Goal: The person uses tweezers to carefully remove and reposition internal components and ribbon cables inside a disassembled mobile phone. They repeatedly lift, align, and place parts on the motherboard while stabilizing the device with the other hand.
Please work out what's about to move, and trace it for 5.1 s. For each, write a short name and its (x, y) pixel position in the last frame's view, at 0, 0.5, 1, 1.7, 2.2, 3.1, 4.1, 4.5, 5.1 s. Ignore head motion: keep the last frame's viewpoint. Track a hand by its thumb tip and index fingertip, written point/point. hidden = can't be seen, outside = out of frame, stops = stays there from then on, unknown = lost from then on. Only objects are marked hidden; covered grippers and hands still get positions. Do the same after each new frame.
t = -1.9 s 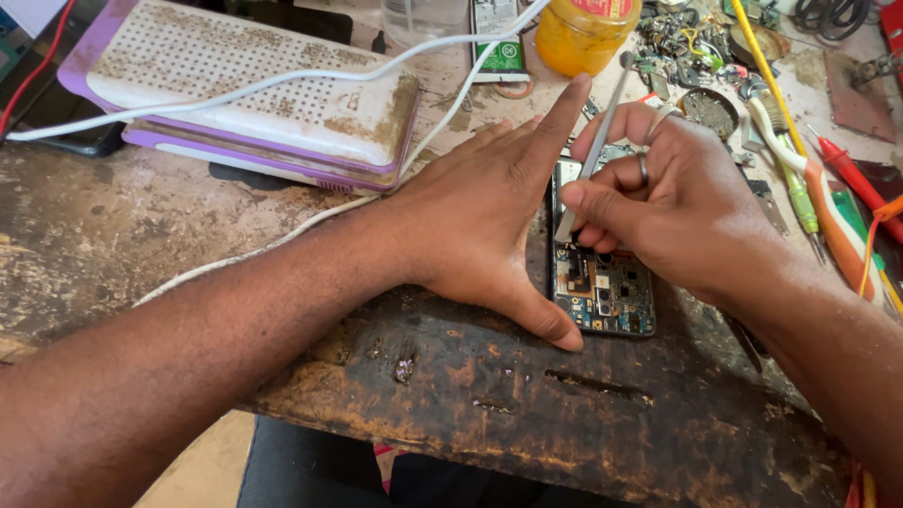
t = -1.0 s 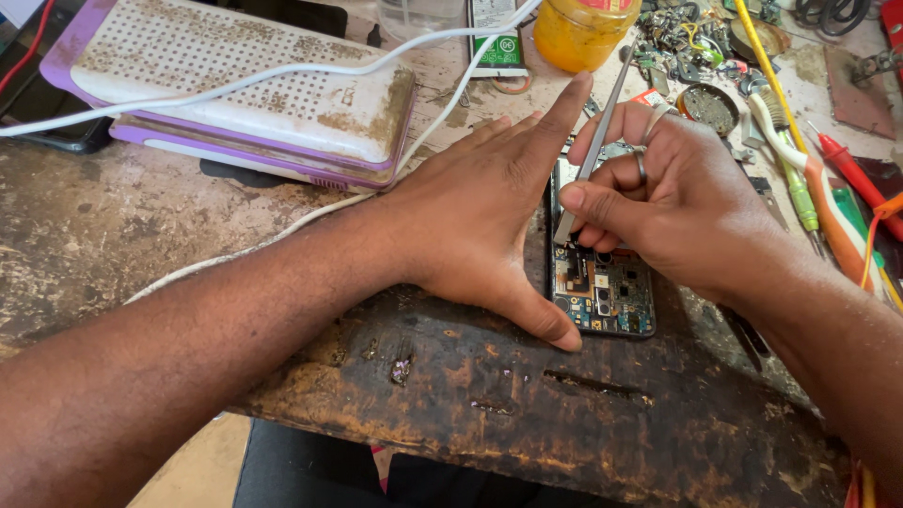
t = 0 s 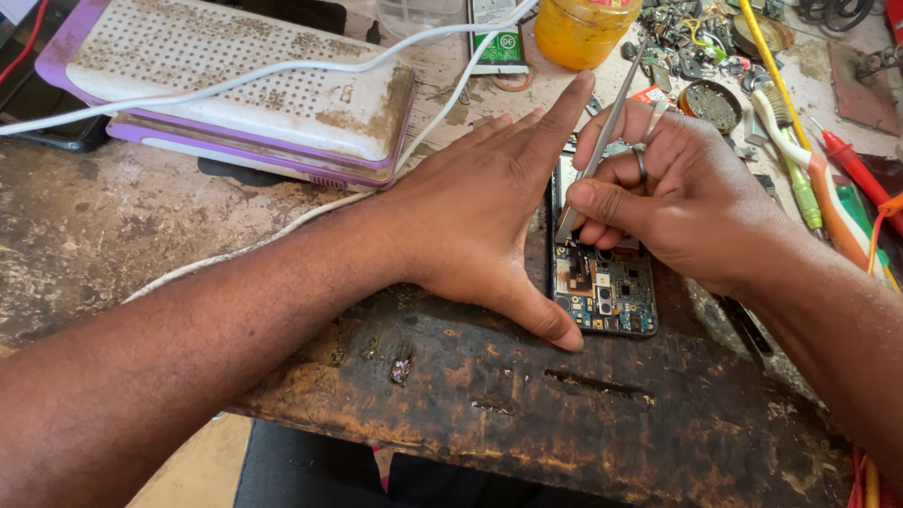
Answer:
silver metal pry tool: (600, 144) (604, 141) (605, 144) (603, 142) (604, 142) (658, 112) (656, 160) (656, 178) (656, 178)
left hand: (572, 344)/(576, 72) (568, 342)/(576, 79) (570, 343)/(579, 79) (569, 342)/(578, 79) (565, 342)/(573, 81) (550, 362)/(584, 151) (508, 244)/(502, 233) (507, 251)/(518, 216) (502, 260)/(513, 211)
right hand: (575, 193)/(575, 171) (573, 189)/(572, 170) (576, 196)/(577, 176) (570, 199)/(571, 185) (571, 193)/(574, 184) (643, 134)/(621, 122) (592, 237)/(576, 169) (581, 257)/(574, 180) (575, 254)/(571, 172)

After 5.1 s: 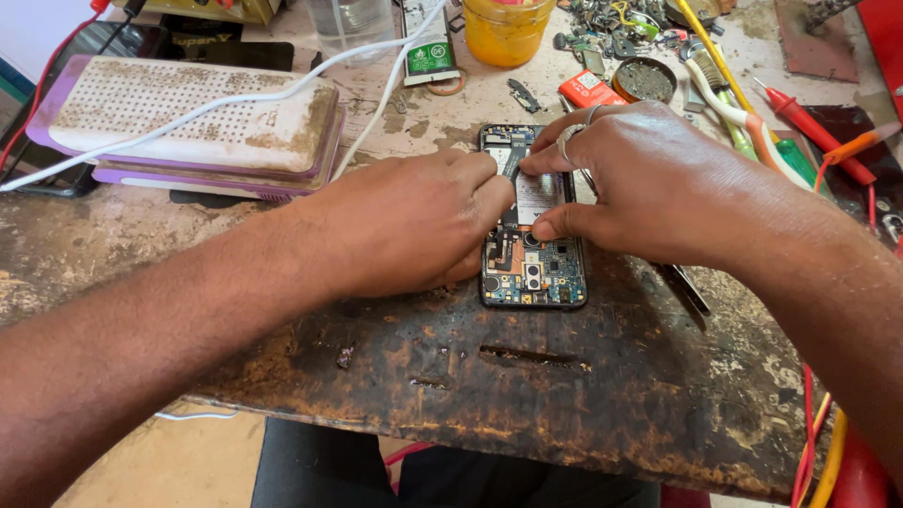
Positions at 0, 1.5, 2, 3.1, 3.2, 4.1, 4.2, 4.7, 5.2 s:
black tweezers: (683, 288) (693, 237) (630, 130) (631, 212) (634, 222) (632, 223) (636, 224) (642, 225) (628, 184)
left hand: (469, 253)/(474, 205) (384, 265)/(388, 216) (459, 184)/(469, 57) (499, 340)/(498, 217) (510, 337)/(511, 216) (494, 322)/(487, 229) (504, 327)/(497, 239) (496, 328)/(497, 223) (481, 212)/(478, 193)
right hand: (537, 238)/(528, 161) (660, 216)/(666, 158) (660, 82)/(613, 42) (578, 255)/(570, 230) (573, 256)/(568, 236) (575, 253)/(566, 237) (575, 254)/(566, 238) (582, 253)/(574, 234) (575, 208)/(570, 186)

